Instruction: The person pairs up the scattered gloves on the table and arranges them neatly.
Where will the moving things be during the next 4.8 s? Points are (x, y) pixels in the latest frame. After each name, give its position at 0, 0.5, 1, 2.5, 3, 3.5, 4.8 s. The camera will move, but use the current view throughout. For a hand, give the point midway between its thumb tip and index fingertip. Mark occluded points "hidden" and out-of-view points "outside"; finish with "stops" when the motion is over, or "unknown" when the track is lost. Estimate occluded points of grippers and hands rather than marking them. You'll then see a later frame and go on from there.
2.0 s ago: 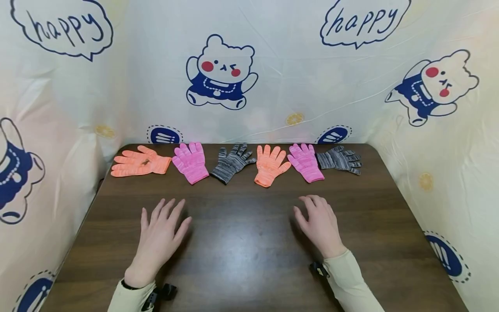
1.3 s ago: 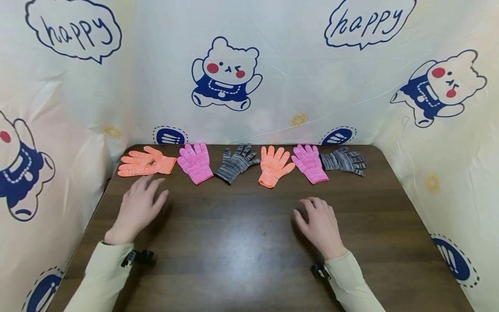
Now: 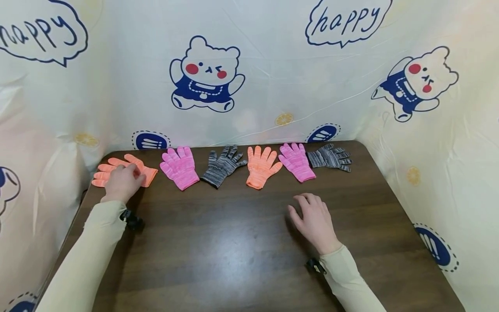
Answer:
orange knit glove with a dark mark: (128, 172) (127, 177) (129, 188) (176, 229) (198, 230) (210, 230) (215, 231)
left hand: (132, 177) (132, 179) (135, 192) (179, 240) (195, 244) (206, 247) (208, 248)

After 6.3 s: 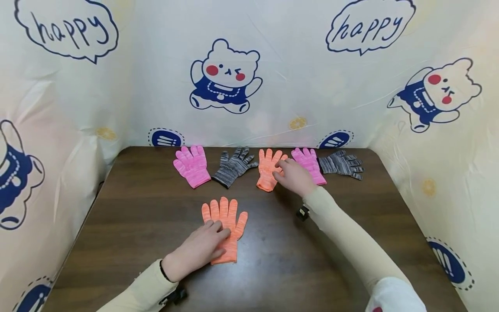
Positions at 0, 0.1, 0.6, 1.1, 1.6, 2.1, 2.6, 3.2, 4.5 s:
orange knit glove: (271, 169) (271, 169) (270, 169) (271, 170) (272, 172) (275, 180) (277, 194) (275, 213) (272, 229)
right hand: (268, 171) (265, 169) (259, 171) (260, 173) (262, 176) (264, 184) (267, 199) (266, 218) (262, 236)

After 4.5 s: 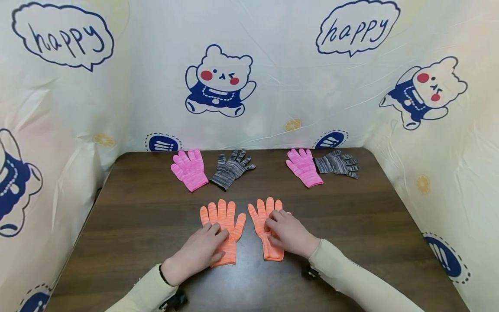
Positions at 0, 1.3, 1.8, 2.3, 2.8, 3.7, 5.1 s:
orange knit glove: (270, 230) (269, 228) (268, 228) (268, 228) (267, 228) (269, 228) (239, 224)
left hand: (217, 247) (218, 247) (217, 248) (234, 247) (258, 259) (258, 258) (229, 258)
right hand: (260, 236) (260, 234) (261, 233) (265, 210) (262, 202) (265, 201) (237, 193)

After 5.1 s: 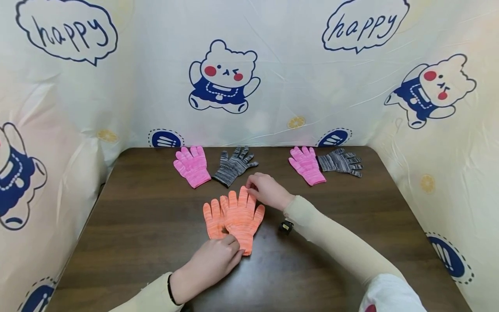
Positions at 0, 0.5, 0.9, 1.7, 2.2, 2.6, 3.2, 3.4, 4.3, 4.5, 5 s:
orange knit glove: (242, 221) (229, 224) (226, 224) (224, 227) (224, 225) (222, 223) stops
left hand: (232, 255) (221, 261) (220, 262) (218, 262) (217, 255) (215, 254) (223, 253) stops
right hand: (240, 191) (226, 194) (222, 196) (220, 197) (228, 197) (232, 207) (235, 208) (234, 209) (233, 208) (235, 206) (234, 212)

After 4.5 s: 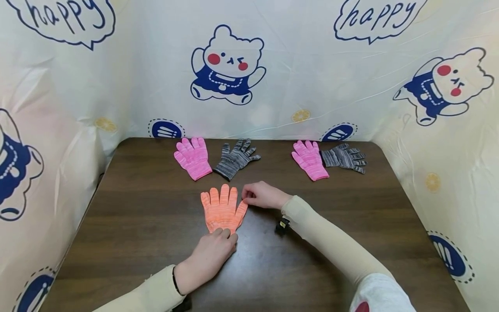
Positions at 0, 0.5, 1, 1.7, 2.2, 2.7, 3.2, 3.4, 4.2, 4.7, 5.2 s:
right hand: (236, 201) (236, 207) (237, 202) (238, 201) (236, 200) (236, 203) (228, 193) (227, 191) (217, 186) (207, 193) (196, 195)

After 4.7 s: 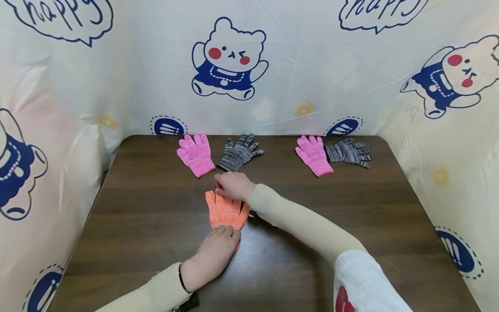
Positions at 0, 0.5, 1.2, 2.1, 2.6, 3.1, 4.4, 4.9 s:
right hand: (210, 191) (199, 193) (202, 197) (205, 199) (205, 196) (204, 197) (199, 195) (202, 187)

